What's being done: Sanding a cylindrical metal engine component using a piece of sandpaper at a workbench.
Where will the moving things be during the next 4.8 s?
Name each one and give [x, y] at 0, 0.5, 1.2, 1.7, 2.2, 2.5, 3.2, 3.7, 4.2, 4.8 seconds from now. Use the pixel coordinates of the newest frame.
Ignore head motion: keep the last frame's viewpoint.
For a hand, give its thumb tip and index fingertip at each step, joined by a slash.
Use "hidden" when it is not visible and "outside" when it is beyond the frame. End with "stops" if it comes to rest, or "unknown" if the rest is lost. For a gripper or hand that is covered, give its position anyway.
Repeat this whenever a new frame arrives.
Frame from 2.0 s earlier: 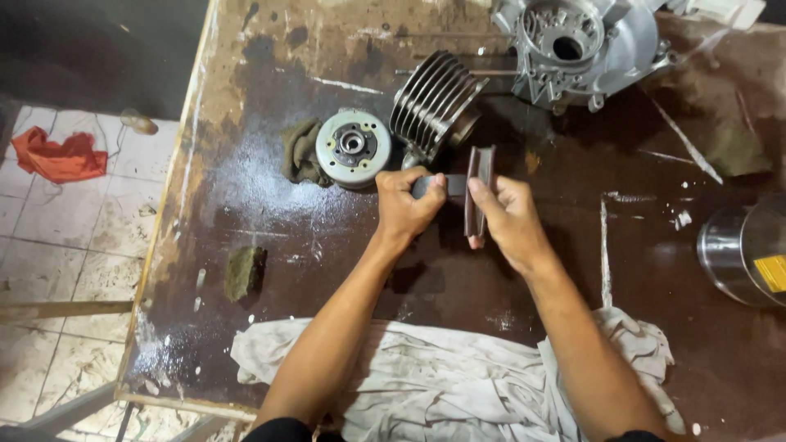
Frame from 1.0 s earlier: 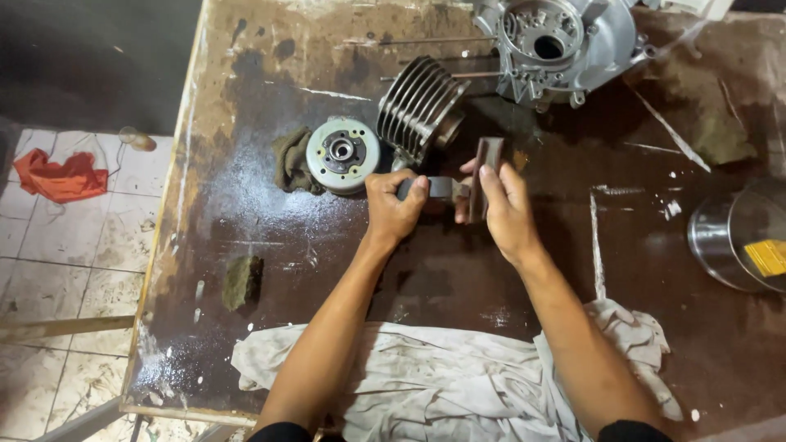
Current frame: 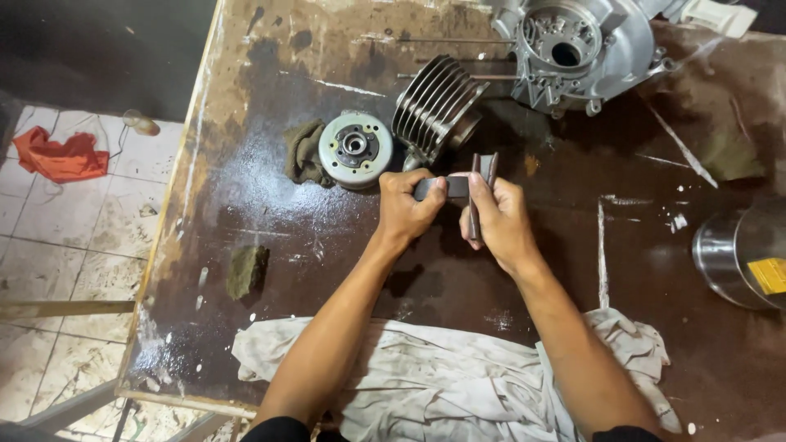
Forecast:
folded reddish-brown sandpaper: [481, 194] [497, 184] [481, 192] [479, 190] [473, 205] [472, 202] [475, 196] [506, 176] [485, 184] [485, 190]
right hand: [474, 178]/[452, 185] [491, 177]/[479, 151] [468, 184]/[464, 161] [472, 171]/[464, 202] [465, 193]/[466, 230] [465, 190]/[464, 224] [472, 178]/[462, 216] [489, 177]/[491, 167] [479, 174]/[471, 215] [476, 178]/[474, 223]

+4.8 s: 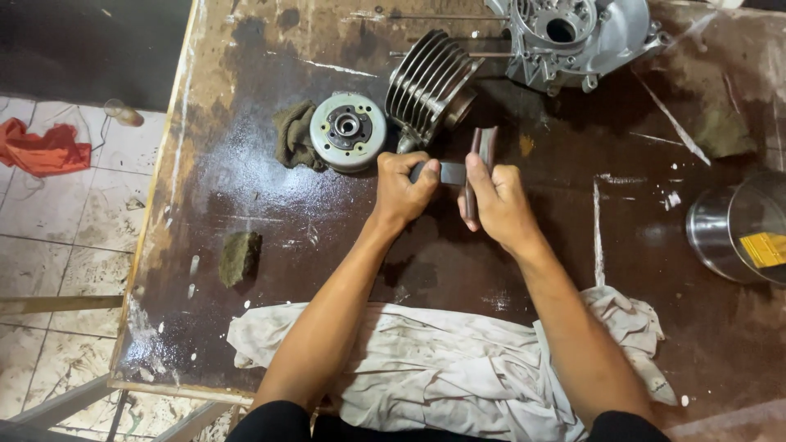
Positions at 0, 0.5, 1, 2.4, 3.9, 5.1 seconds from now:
folded reddish-brown sandpaper: [479, 172] [497, 161] [477, 183] [466, 193] [463, 191] [507, 173]
right hand: [470, 160]/[468, 206] [487, 159]/[489, 160] [469, 173]/[481, 168] [464, 175]/[455, 207] [456, 174]/[449, 198] [502, 155]/[491, 155]

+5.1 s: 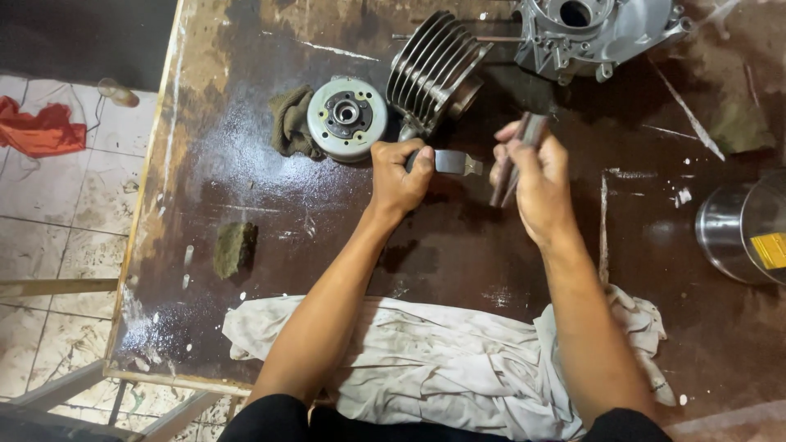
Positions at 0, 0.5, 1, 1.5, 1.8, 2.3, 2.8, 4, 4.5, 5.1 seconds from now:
folded reddish-brown sandpaper: [517, 160] [488, 174] [481, 177] [507, 159] [488, 162] [479, 168] [481, 159] [494, 153] [476, 153] [464, 166]
left hand: [430, 149]/[423, 165] [426, 150]/[420, 162] [422, 146]/[420, 165] [450, 154]/[445, 153] [450, 153]/[445, 158] [458, 152]/[445, 157] [457, 153]/[446, 156] [454, 150]/[442, 159] stops
right hand: [513, 140]/[501, 141] [482, 154]/[480, 155] [472, 159]/[459, 176] [508, 146]/[500, 142] [483, 159]/[496, 135] [468, 164]/[481, 171] [469, 162]/[479, 164] [495, 156]/[493, 153] [457, 196]/[468, 139] [472, 162]/[472, 153]

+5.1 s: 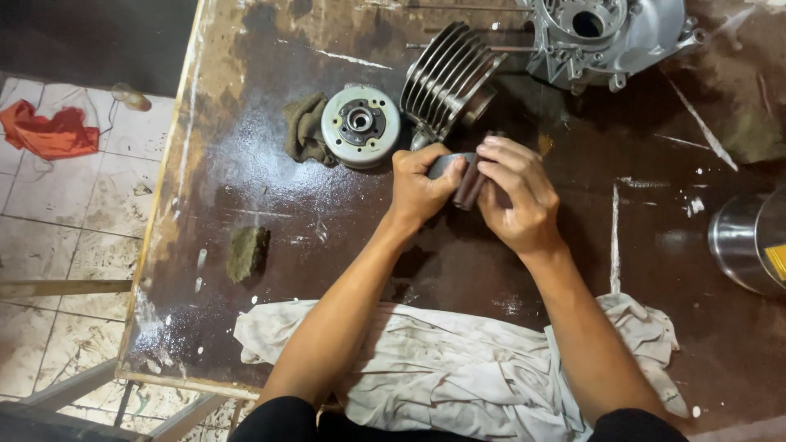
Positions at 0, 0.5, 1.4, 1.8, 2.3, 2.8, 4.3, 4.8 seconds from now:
folded reddish-brown sandpaper: [475, 174] [486, 180] [490, 181] [482, 195] [488, 188] stops
right hand: [484, 170]/[484, 162] [467, 205]/[478, 178] [479, 189]/[478, 176] [467, 199]/[468, 195] [483, 177]/[484, 166] [480, 177]/[486, 167] [483, 168]/[487, 164] [482, 170]/[484, 167]

